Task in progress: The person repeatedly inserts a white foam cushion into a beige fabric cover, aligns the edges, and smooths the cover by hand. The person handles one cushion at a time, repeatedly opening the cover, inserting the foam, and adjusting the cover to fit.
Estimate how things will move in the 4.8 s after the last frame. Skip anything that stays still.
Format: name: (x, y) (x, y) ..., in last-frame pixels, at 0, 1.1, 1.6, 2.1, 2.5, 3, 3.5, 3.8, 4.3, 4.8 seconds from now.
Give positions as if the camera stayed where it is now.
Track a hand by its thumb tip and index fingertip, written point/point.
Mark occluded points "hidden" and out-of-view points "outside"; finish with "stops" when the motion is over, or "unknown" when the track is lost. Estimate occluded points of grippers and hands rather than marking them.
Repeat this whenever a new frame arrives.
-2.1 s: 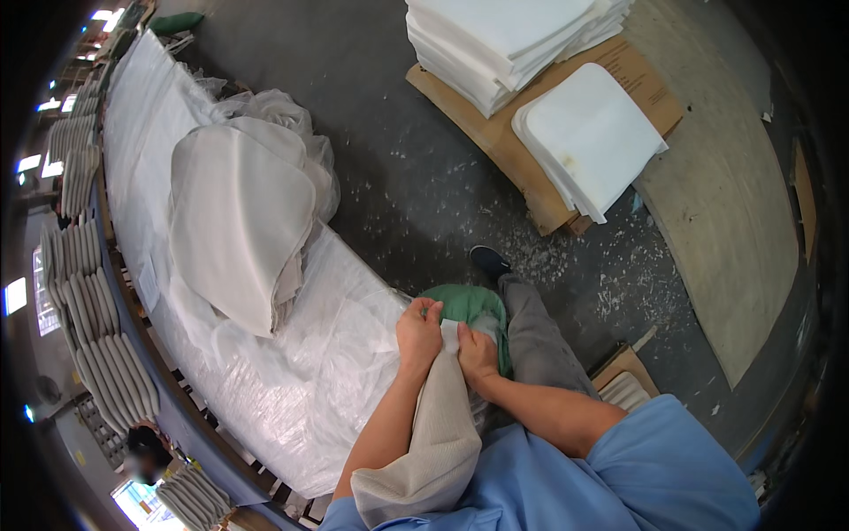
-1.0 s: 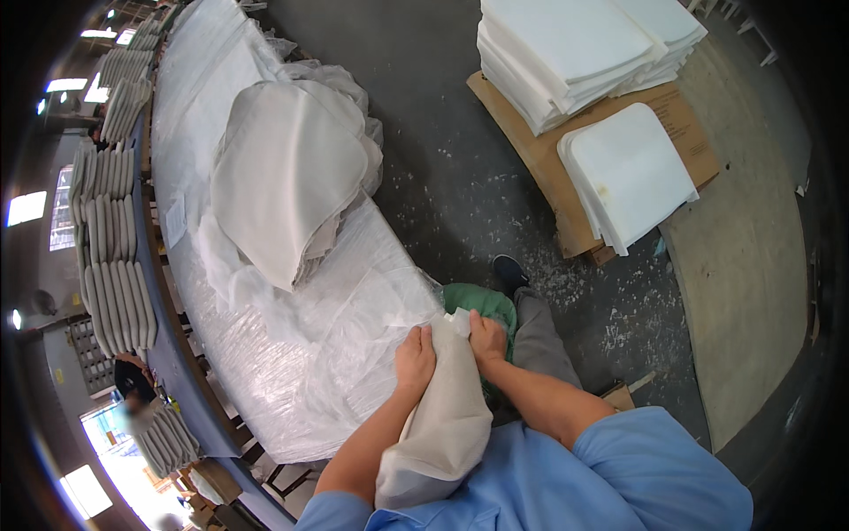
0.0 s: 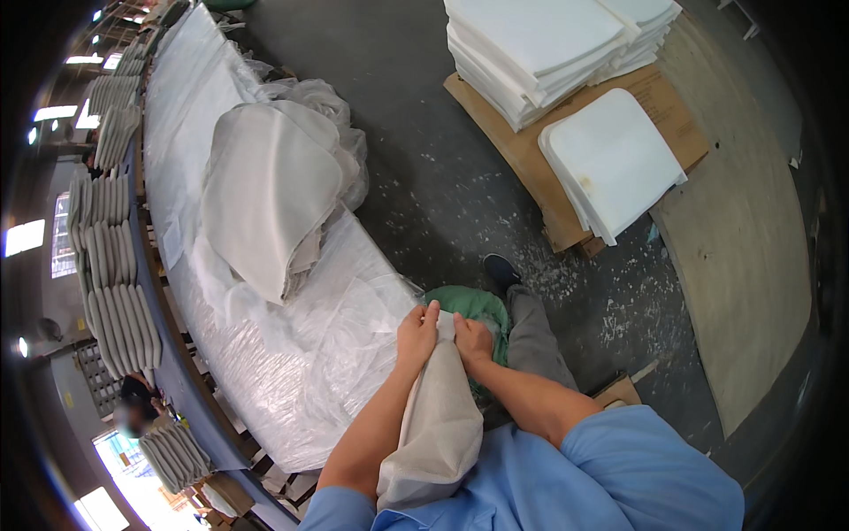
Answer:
foam cushion in beige fabric cover: (435, 422) (409, 423) (448, 416) (460, 423) (465, 392) (444, 370) (407, 357) (395, 348) (406, 393) (414, 400)
left hand: (434, 303)/(433, 319) (398, 324)/(402, 333) (384, 355)/(390, 363) (401, 448)/(385, 439) (434, 453)/(439, 446) (454, 406)/(444, 392) (446, 380)/(439, 373) (437, 380)/(432, 376) (473, 405)/(468, 403) (482, 438)/(479, 425)
right hand: (455, 312)/(456, 328) (452, 311)/(448, 330) (472, 332)/(453, 347) (494, 280)/(490, 299) (404, 255)/(420, 269) (392, 378)/(391, 362) (394, 389)/(413, 365) (401, 379)/(406, 353) (432, 428)/(436, 417) (453, 438)/(452, 418)

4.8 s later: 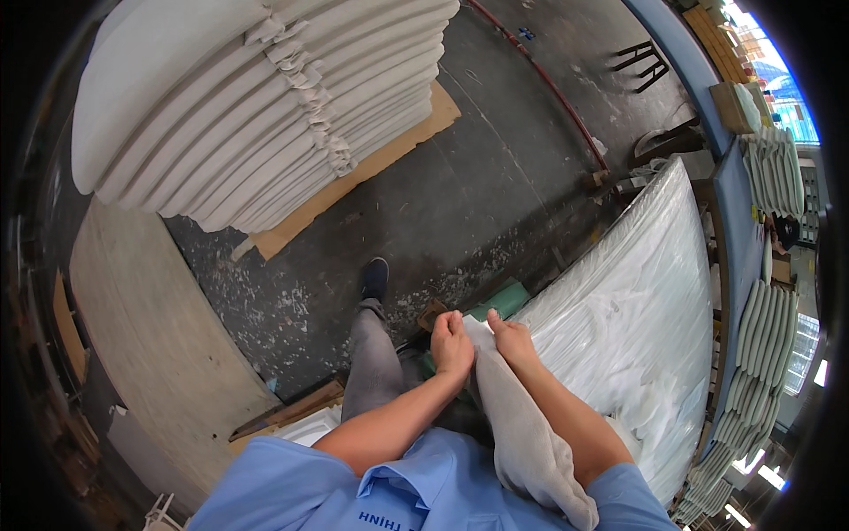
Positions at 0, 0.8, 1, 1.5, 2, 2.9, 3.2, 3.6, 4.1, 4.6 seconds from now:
foam cushion in beige fabric cover: (523, 431) (495, 434) (493, 432) (490, 430) (490, 430) (467, 419) (445, 418) (448, 414) (439, 403) (429, 402)
left hand: (455, 310)/(457, 316) (464, 301)/(461, 311) (464, 302)/(460, 311) (462, 300)/(459, 309) (460, 299)/(458, 309) (439, 330)/(455, 335) unknown
right hand: (490, 309)/(488, 335) (492, 308)/(490, 329) (490, 306)/(493, 330) (488, 307)/(490, 329) (484, 306)/(487, 325) (501, 337)/(494, 347) (495, 330)/(490, 344) (491, 357)/(482, 363) (498, 356)/(492, 367) (496, 330)/(489, 343)

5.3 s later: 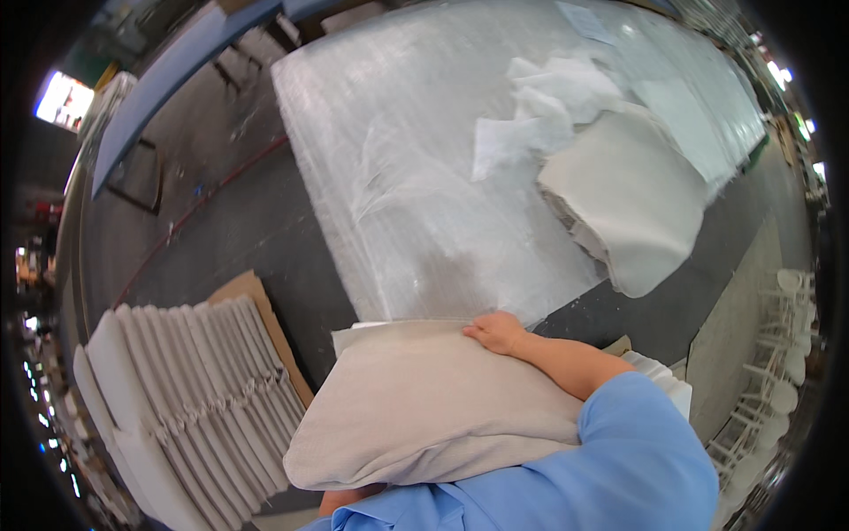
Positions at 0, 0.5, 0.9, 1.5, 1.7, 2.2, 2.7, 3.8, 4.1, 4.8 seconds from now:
foam cushion in beige fabric cover: (431, 401) (442, 393) (387, 367) (422, 395) (411, 345) (382, 312) (387, 329) (366, 350) (366, 345) (361, 328)
right hand: (463, 333)/(477, 337) (539, 357)/(520, 363) (532, 361)/(492, 360) (482, 421)/(480, 401) (482, 404)/(481, 388) (452, 366)/(437, 349) (461, 374)/(447, 351) (461, 367)/(438, 355) (458, 366)/(437, 355) (452, 358)/(434, 346)

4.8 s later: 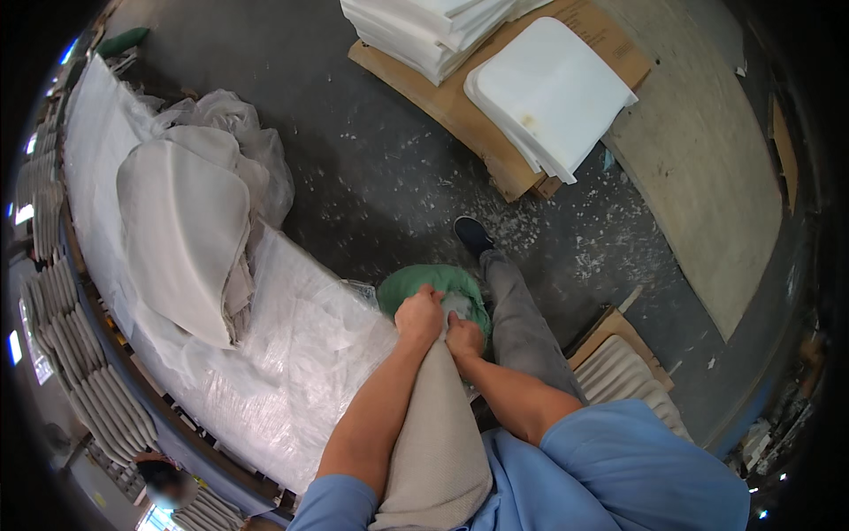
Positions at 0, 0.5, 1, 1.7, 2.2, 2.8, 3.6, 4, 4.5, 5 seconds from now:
foam cushion in beige fabric cover: (438, 438) (416, 433) (431, 427) (453, 416) (489, 419) (498, 416) (495, 414) (486, 412) stops
left hand: (439, 290)/(430, 293) (397, 360)/(398, 368) (387, 343)/(386, 351) (416, 367)/(416, 360) (404, 367)/(401, 365) (393, 366)/(396, 371) (396, 362)/(400, 365) (411, 379)/(413, 378) (400, 376)/(404, 379) (399, 398)/(400, 400)
right hand: (451, 310)/(449, 326) (434, 301)/(437, 319) (465, 312)/(451, 327) (463, 320)/(463, 317) (408, 374)/(410, 358) (392, 368)/(408, 351) (391, 358)/(405, 348) (406, 367)/(422, 348) (395, 358)/(409, 338) (403, 353)/(415, 332)

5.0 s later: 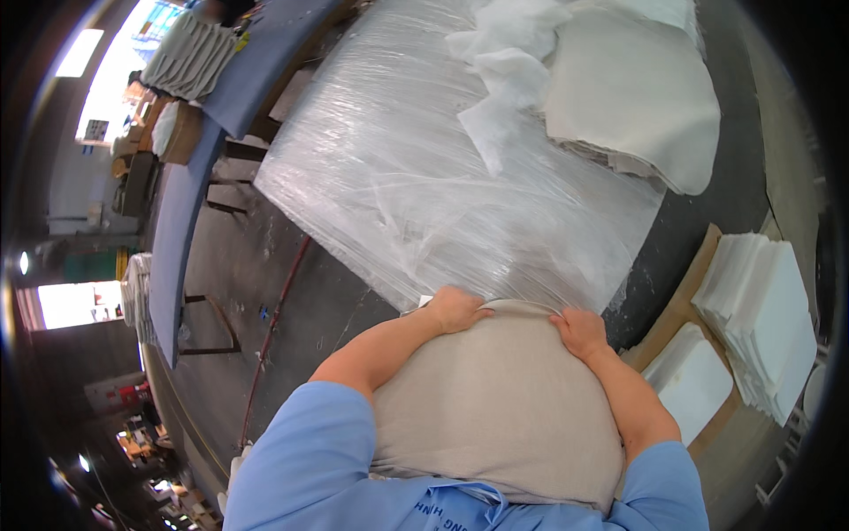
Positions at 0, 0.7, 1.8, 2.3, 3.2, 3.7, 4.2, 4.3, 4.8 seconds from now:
foam cushion in beige fabric cover: (497, 401) (496, 373) (534, 368) (530, 364) (566, 343) (554, 363) (548, 393) (549, 392) (541, 403)
left hand: (491, 312)/(475, 308) (346, 374)/(376, 359) (504, 395)/(502, 368) (504, 385)/(506, 359) (576, 384)/(573, 368) (454, 426)/(450, 393) (443, 436)/(451, 413) (443, 439)/(447, 416) (443, 441)/(430, 423)
right hand: (550, 316)/(566, 323) (616, 325)/(607, 330) (521, 344)/(519, 334) (522, 354)/(519, 342) (603, 298)/(574, 247) (653, 372)/(659, 300) (674, 395)/(667, 382) (684, 327)/(676, 326) (548, 290)/(549, 285)

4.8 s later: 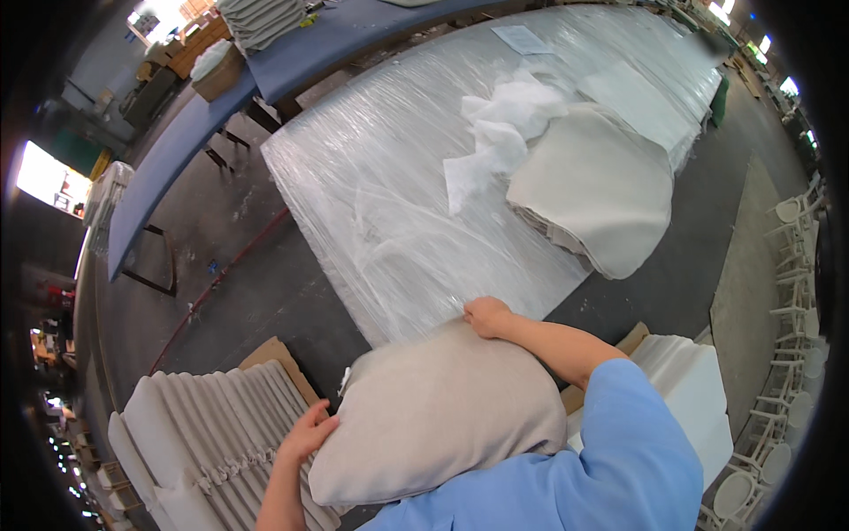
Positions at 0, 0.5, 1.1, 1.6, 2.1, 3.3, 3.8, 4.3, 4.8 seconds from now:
foam cushion in beige fabric cover: (438, 412) (457, 425) (461, 417) (463, 411) (455, 408) (431, 394) (421, 374) (434, 351) (425, 342)
left hand: (343, 416)/(336, 400) (447, 339)/(436, 333) (440, 324)/(433, 325) (445, 328)/(435, 334) (419, 343)/(409, 344) (364, 456)/(358, 418) (330, 413)/(321, 386) (372, 417)/(345, 354) (392, 381)/(396, 332)
right hand: (470, 321)/(472, 318) (456, 324)/(464, 323) (448, 322)/(458, 321) (452, 323)/(460, 321) (456, 321)/(463, 321) (501, 403)/(517, 369) (522, 324)/(516, 317) (522, 295)/(492, 293) (472, 346)/(484, 338)

